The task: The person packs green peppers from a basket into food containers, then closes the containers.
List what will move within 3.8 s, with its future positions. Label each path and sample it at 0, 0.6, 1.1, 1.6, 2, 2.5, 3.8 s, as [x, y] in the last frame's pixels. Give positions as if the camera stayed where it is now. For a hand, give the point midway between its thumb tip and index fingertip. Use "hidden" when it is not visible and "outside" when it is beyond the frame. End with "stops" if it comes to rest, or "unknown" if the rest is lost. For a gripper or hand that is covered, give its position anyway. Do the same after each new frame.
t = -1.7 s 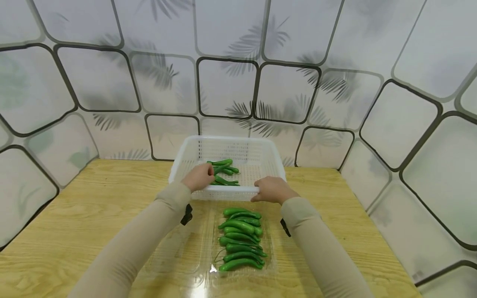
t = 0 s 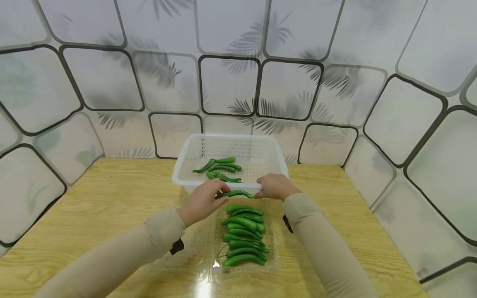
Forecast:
green pepper: [234, 194] [240, 218] [241, 225] [241, 227] stops
left hand: [230, 197] [235, 221] [235, 228] [236, 230] [236, 229] [237, 204] [228, 176]

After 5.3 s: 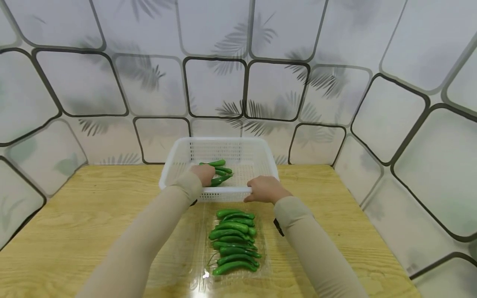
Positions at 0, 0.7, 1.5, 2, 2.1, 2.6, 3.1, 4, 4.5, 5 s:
bunch of green peppers: [219, 180] [217, 176] [215, 176] [212, 176] [212, 176] [212, 179] [215, 183] [219, 195] [224, 204] [228, 211]
left hand: [210, 182] [209, 178] [207, 179] [204, 179] [204, 179] [204, 183] [206, 184] [211, 197] [215, 206] [217, 211]

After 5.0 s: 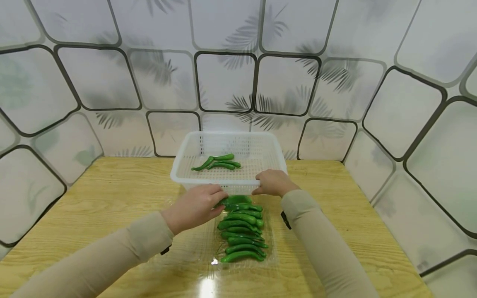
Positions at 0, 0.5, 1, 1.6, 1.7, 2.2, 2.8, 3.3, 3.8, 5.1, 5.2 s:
bunch of green peppers: [236, 203] [238, 209] [241, 217] [242, 222] [242, 222] [243, 225] [243, 229] [243, 232] stops
left hand: [226, 203] [228, 210] [231, 218] [234, 223] [235, 223] [236, 226] [234, 229] [236, 232] [233, 235] [232, 203] [228, 191]

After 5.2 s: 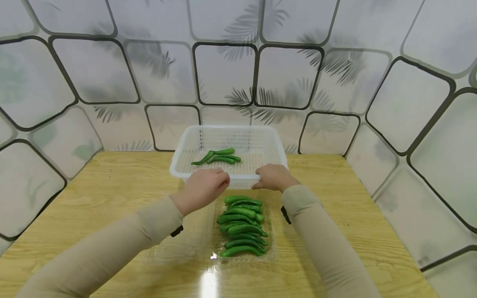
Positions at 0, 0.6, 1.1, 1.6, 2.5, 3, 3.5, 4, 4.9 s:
left hand: [227, 187] [208, 171] [212, 170] [213, 170] [212, 171] [211, 170] [210, 175] [210, 175] [210, 166]

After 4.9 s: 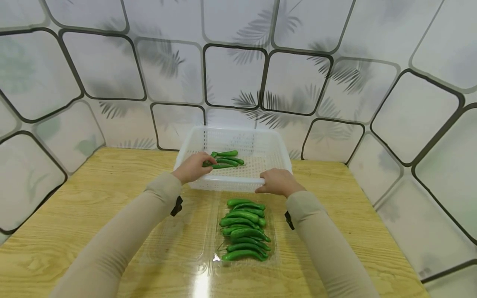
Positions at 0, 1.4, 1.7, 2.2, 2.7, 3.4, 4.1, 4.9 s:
green pepper: [220, 166] [228, 178] [238, 198] [246, 221] [247, 232] [249, 239] [246, 241] [244, 240]
left hand: [215, 167] [228, 178] [237, 198] [243, 222] [247, 233] [245, 236] [240, 240] [237, 235]

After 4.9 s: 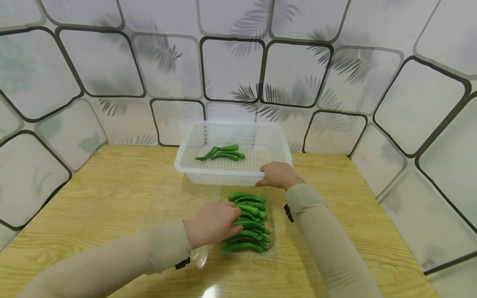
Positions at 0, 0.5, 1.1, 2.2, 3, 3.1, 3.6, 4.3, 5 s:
green pepper: [209, 154] [209, 154] [209, 154] [209, 154] [209, 154] [212, 152] [215, 152] [226, 127] [226, 134]
left hand: [236, 229] [231, 226] [222, 139] [213, 135] [207, 159] [205, 159] [204, 160] [208, 142] [209, 151]

